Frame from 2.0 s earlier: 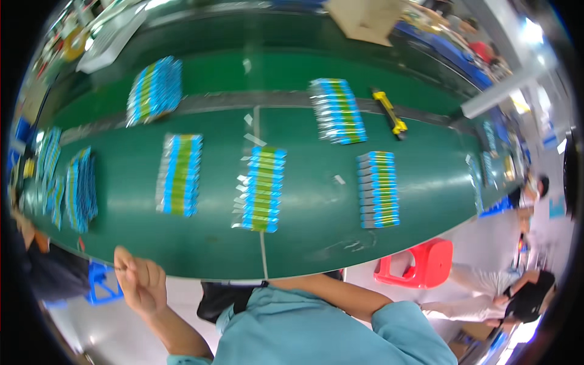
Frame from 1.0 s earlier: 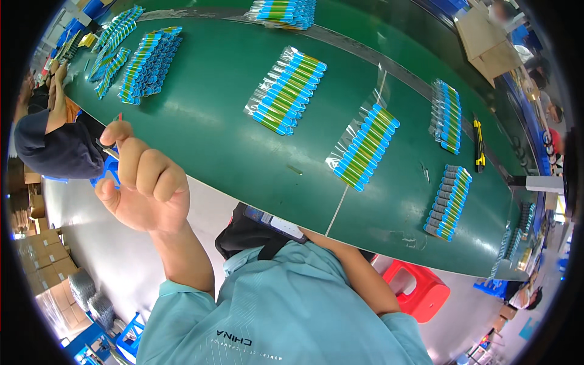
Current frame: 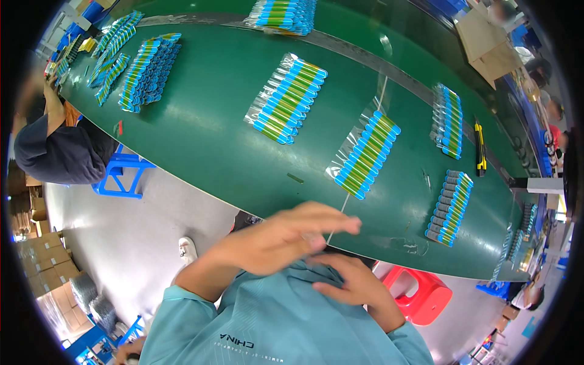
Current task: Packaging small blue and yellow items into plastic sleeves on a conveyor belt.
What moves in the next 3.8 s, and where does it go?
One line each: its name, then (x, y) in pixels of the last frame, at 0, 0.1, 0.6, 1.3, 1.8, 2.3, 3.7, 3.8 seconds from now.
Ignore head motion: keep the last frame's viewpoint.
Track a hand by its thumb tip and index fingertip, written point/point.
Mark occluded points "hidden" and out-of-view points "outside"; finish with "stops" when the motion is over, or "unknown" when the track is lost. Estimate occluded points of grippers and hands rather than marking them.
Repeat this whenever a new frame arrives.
white-handled blade: hidden hidden (364, 265) (364, 253) (365, 252) (365, 252) (454, 232) (448, 228)
left hand: (326, 243)/(354, 225) (349, 273)/(379, 253) (254, 248)/(259, 233) (256, 214)/(261, 196) (255, 210)/(260, 194) (255, 210)/(261, 196) (368, 175)/(382, 162) (370, 167)/(385, 153)
right hand: (321, 280)/(321, 255) (330, 283)/(330, 260) (348, 270)/(351, 270) (352, 262)/(355, 262) (355, 263)/(356, 262) (356, 262)/(357, 262) (447, 251)/(436, 243) (445, 239)/(430, 233)

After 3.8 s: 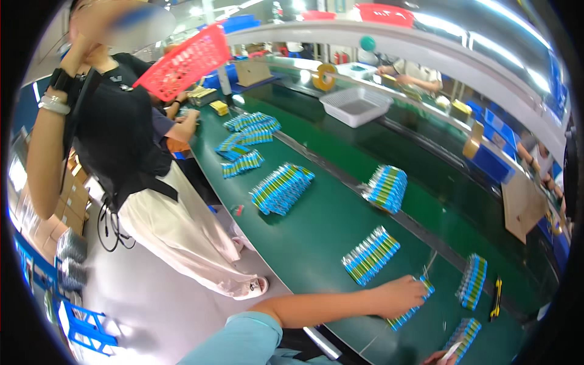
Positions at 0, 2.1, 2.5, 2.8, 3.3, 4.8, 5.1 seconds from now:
white-handled blade: (451, 352) hidden (523, 324) (508, 298) (468, 262) (469, 236) (491, 241)
strip of blue and yellow packets: (463, 339) (493, 334) (494, 326) (472, 299) (438, 267) (432, 268) (430, 275)
left hand: (407, 310)/(420, 302) (404, 322)/(416, 312) (398, 314)/(411, 303) (400, 319)/(414, 308) (398, 318)/(413, 305) (403, 316)/(416, 300) (403, 315)/(417, 300)
right hand: (447, 359)/(436, 358) (487, 340)/(495, 346) (501, 319)/(514, 322) (480, 294)/(494, 296) (447, 259)/(458, 263) (465, 242)/(457, 246) (484, 252)/(479, 243)

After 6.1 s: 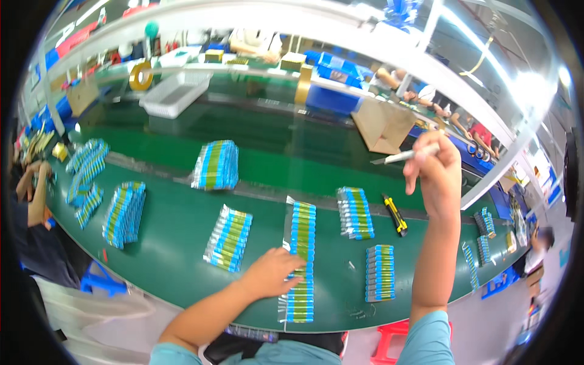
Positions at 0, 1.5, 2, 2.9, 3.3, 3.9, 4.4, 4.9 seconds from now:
white-handled blade: (401, 156) (332, 273) stops
left hand: (302, 282)/(305, 265) (243, 291)/(234, 264) (122, 335)/(132, 307) outside/(138, 325) (124, 360)/(121, 331) (146, 352)/(147, 319) (271, 292)/(268, 279) (293, 293)/(280, 264)
right hand: (417, 152)/(416, 150) (329, 288)/(333, 271) (287, 348)/(283, 331) (282, 348)/(282, 325) (276, 345)/(276, 323) (282, 347)/(281, 327) (285, 347)/(285, 333) (392, 301)/(403, 295)

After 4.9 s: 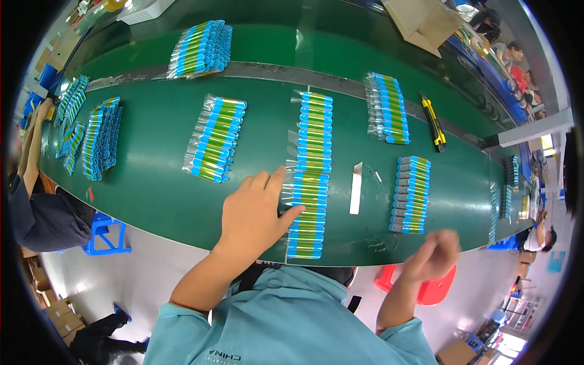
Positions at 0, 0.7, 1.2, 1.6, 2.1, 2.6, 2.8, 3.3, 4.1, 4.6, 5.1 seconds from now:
strip of blue and yellow packets: (308, 219) (309, 225) (298, 244) stops
strip of blue and yellow packets: (314, 132) (319, 136) (312, 175) (311, 174) (314, 168) stops
strip of blue and yellow packets: (411, 194) (468, 184) (363, 95) (339, 74) (328, 93) (322, 97) (320, 93) stops
smartphone: (267, 265) (267, 265) (267, 265) (267, 265) (267, 265) (267, 265) (267, 265) (267, 265) hidden hidden (245, 246)
left hand: (299, 209)/(282, 169) (318, 153)/(323, 128) (318, 162)/(323, 148) (313, 168)/(323, 149) (314, 167)/(323, 149) (312, 167)/(320, 147) (312, 168)/(319, 148) (315, 169)/(323, 149) (318, 175)/(325, 132) unknown
right hand: (420, 238)/(434, 234) (481, 177)/(480, 165) (376, 82)/(369, 72) (351, 66)/(351, 59) (338, 81)/(336, 77) (336, 80)/(339, 71) (328, 69)/(337, 57) (328, 55)/(340, 54) (303, 287)/(312, 285) (287, 251)/(289, 237) (252, 264)/(254, 228)

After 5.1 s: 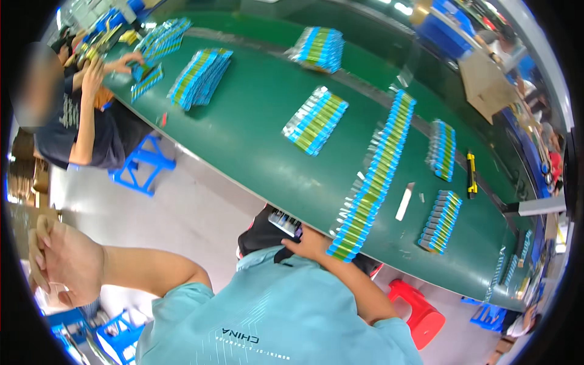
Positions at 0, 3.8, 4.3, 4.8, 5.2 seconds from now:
smartphone: (287, 224) (285, 239) (292, 239) (297, 245) (296, 245)
right hand: (284, 244)/(297, 213) (307, 236)/(311, 222) stops

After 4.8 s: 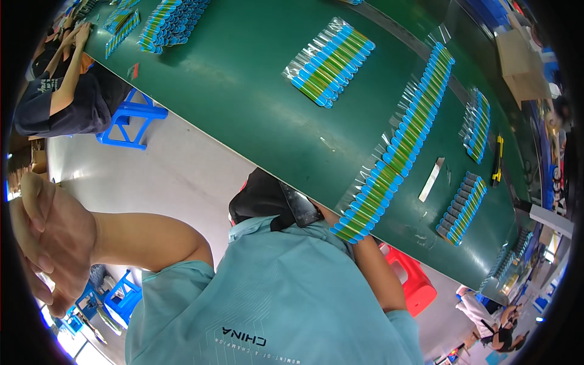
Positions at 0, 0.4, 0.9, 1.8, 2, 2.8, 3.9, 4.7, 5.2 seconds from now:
right hand: (311, 197)/(313, 182) (311, 197)/(313, 181) (309, 203)/(315, 184) (310, 208)/(316, 184) (310, 211)/(314, 186) (303, 212)/(309, 179) (312, 209)/(320, 182) stops

